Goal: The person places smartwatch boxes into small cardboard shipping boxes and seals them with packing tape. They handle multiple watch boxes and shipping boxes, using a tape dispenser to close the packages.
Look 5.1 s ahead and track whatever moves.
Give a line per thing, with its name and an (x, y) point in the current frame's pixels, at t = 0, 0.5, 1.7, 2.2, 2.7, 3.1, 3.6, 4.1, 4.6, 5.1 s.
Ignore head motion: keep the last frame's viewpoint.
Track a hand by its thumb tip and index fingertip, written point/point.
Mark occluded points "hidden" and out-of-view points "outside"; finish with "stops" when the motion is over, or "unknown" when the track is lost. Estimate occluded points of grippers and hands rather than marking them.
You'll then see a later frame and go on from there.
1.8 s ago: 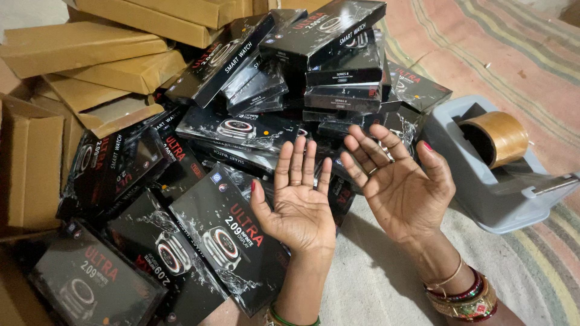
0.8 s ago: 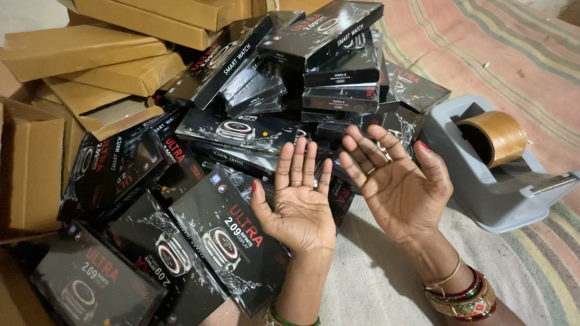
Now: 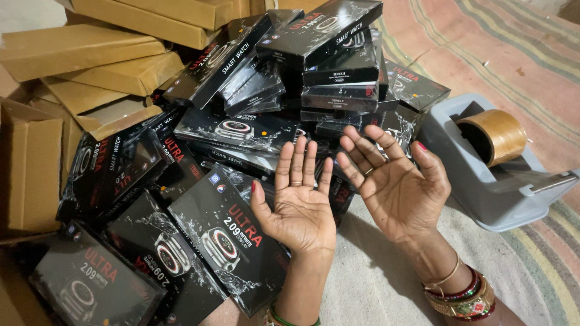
stack of black smartwatch boxes: (340, 86) (340, 86) (340, 86) (340, 86) (340, 86) (340, 86) (340, 86) (340, 86) (346, 70) (368, 57)
left hand: (252, 186)/(290, 143) (252, 187)/(292, 144) (398, 246)/(372, 163) (341, 180)/(286, 126) (348, 230)/(310, 141) (354, 222)/(320, 139) (360, 212)/(330, 152) (348, 211)/(321, 166) (352, 213)/(310, 162) (331, 201)/(304, 169)
right hand: (421, 143)/(370, 128) (421, 143)/(371, 128) (365, 227)/(363, 153) (339, 191)/(385, 110) (344, 198)/(367, 118) (353, 183)/(376, 103) (353, 177)/(394, 116) (362, 171)/(374, 132) (370, 162)/(374, 134) (365, 141)/(379, 111)

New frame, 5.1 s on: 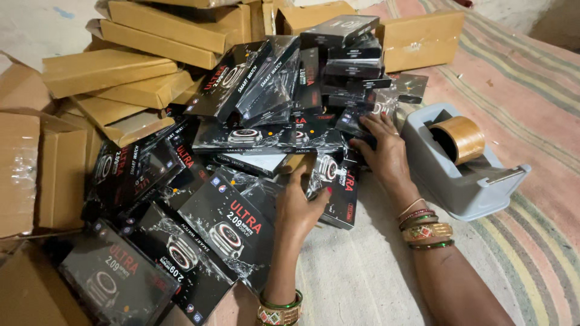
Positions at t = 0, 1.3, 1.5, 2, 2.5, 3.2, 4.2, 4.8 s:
black smartwatch box with white back: (333, 186) (363, 204) (364, 202) (363, 224) (356, 216) (367, 207) (351, 179) (349, 199)
black ULTRA smartwatch box: (232, 228) (228, 222) (215, 223) (219, 235) stops
black shrink-wrapped smartwatch box: (254, 192) (241, 189) (239, 188) (240, 197) stops
left hand: (326, 191)/(302, 166) (344, 188)/(291, 169) (304, 172)/(283, 163) (328, 189)/(316, 188) (321, 184)/(309, 175) (360, 188)/(303, 151) (313, 165)/(288, 162) (321, 168)/(298, 167)
right hand: (353, 141)/(363, 116) (369, 189)/(375, 144) (371, 190)/(371, 143) (367, 212)/(351, 172) (357, 254)/(350, 190) (407, 207)/(372, 212) (426, 174)/(384, 181) (386, 183)/(392, 164)

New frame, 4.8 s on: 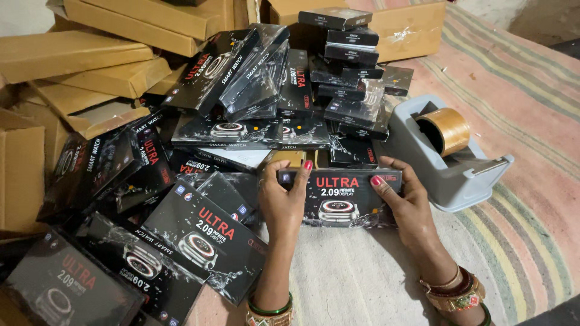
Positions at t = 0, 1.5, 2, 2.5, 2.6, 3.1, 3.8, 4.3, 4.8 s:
black smartwatch box with white back: (339, 197) (348, 168) (330, 136) (335, 151) (331, 162) (324, 163) (330, 163) (330, 167) (329, 168)
left hand: (310, 165)/(287, 165) (284, 174)/(276, 155) (285, 134)/(271, 137) (302, 161)/(286, 180) (301, 159)/(276, 170) (287, 165)/(275, 161) (278, 164)/(268, 150) stops
right hand: (376, 180)/(381, 161) (384, 183)/(385, 163) (375, 142)/(372, 136) (365, 137)/(366, 146) (361, 152)/(368, 160) (370, 147)/(363, 145) (374, 143)/(365, 132) (369, 149)/(364, 132) (366, 153)/(361, 134)

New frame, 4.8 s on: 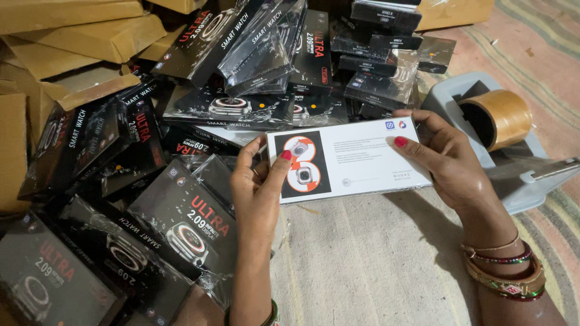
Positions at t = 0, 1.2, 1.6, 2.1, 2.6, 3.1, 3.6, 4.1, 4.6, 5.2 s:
black smartwatch box with white back: (349, 159) (425, 102) (438, 94) (423, 95) (473, 61) (420, 113) (408, 155) (435, 215) (404, 209) (341, 203)
flat brown cardboard shipping box: outside outside outside outside (308, 138) (345, 193) (356, 217) (350, 212) (377, 231) (377, 231)
black ULTRA smartwatch box: (190, 226) (190, 226) (190, 226) (190, 226) (190, 226) (190, 226) (190, 226) (190, 226) (190, 226) (119, 220)
black ULTRA smartwatch box: (127, 256) (127, 256) (127, 256) (127, 256) (127, 256) (127, 256) (127, 256) (127, 256) (127, 256) (95, 267)
black shrink-wrapped smartwatch box: (213, 177) (213, 177) (213, 177) (213, 177) (213, 177) (213, 177) (213, 177) (213, 177) (213, 177) (203, 185)
left hand: (285, 156)/(270, 136) (311, 84)/(267, 51) outside outside (355, 228)/(353, 211) (417, 226)/(399, 196) (423, 257)/(392, 185) (411, 244)/(407, 177) (316, 209)/(315, 166) (233, 216)/(238, 178)
right hand: (399, 142)/(395, 117) (491, 113)/(499, 93) (502, 111)/(514, 92) (487, 109)/(498, 87) (565, 99)/(564, 83) (527, 113)/(527, 95) (487, 141)/(515, 104) (530, 271)/(546, 239) (439, 271)/(463, 205) (377, 250)/(386, 203)

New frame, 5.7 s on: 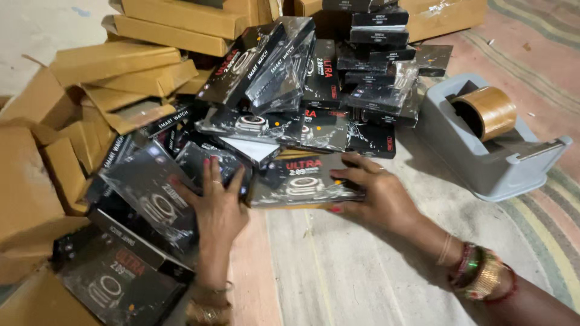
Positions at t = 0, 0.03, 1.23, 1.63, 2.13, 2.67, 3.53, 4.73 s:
black smartwatch box with white back: (306, 179) (311, 181) (402, 166) (418, 154) (439, 138) (455, 135) (441, 145) (439, 151)
flat brown cardboard shipping box: (299, 188) (302, 188) (306, 183) (305, 233) (306, 238) (312, 234) stops
black ULTRA smartwatch box: (156, 197) (160, 201) (174, 203) stops
left hand: (238, 204)/(243, 171) (240, 205)/(245, 173) (338, 181)/(314, 150) (355, 213)/(342, 201) (342, 288)/(359, 198) (386, 218)/(358, 195) (386, 205)/(343, 172) (391, 210)/(345, 174)
right hand: (339, 208)/(335, 174) (344, 207)/(337, 175) (457, 146)/(463, 128) (470, 146)/(489, 129) (501, 139)/(524, 125) (527, 141)/(553, 131) (501, 147)/(523, 133) (493, 143)/(513, 132)

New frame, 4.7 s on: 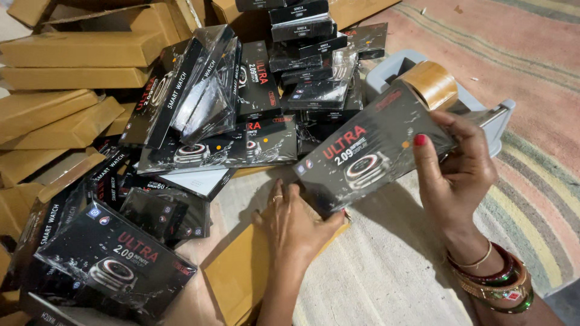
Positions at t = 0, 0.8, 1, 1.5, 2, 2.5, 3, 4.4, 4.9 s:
black smartwatch box with white back: (373, 149) (344, 180) (334, 185) (302, 206) (338, 220) (334, 216) (337, 221) (339, 205) (339, 205)
flat brown cardboard shipping box: (270, 258) (266, 261) (265, 261) (261, 253) (282, 259) (279, 257) (290, 251) (291, 243) (292, 241)
left hand: (345, 216)/(294, 186) (333, 253)/(284, 183) (331, 252)/(281, 180) (331, 240)/(280, 177) (358, 261)/(315, 185) (353, 252)/(308, 182) (335, 219)/(321, 184) (334, 183)/(339, 167) (330, 181)/(333, 171)
right hand: (423, 134)/(439, 118) (373, 160)/(381, 141) (363, 166)/(367, 140) (331, 220)/(310, 203) (335, 198)/(340, 166) (342, 195)/(336, 163) (352, 192)/(344, 173) (343, 194)/(344, 187) (344, 192)/(343, 179)

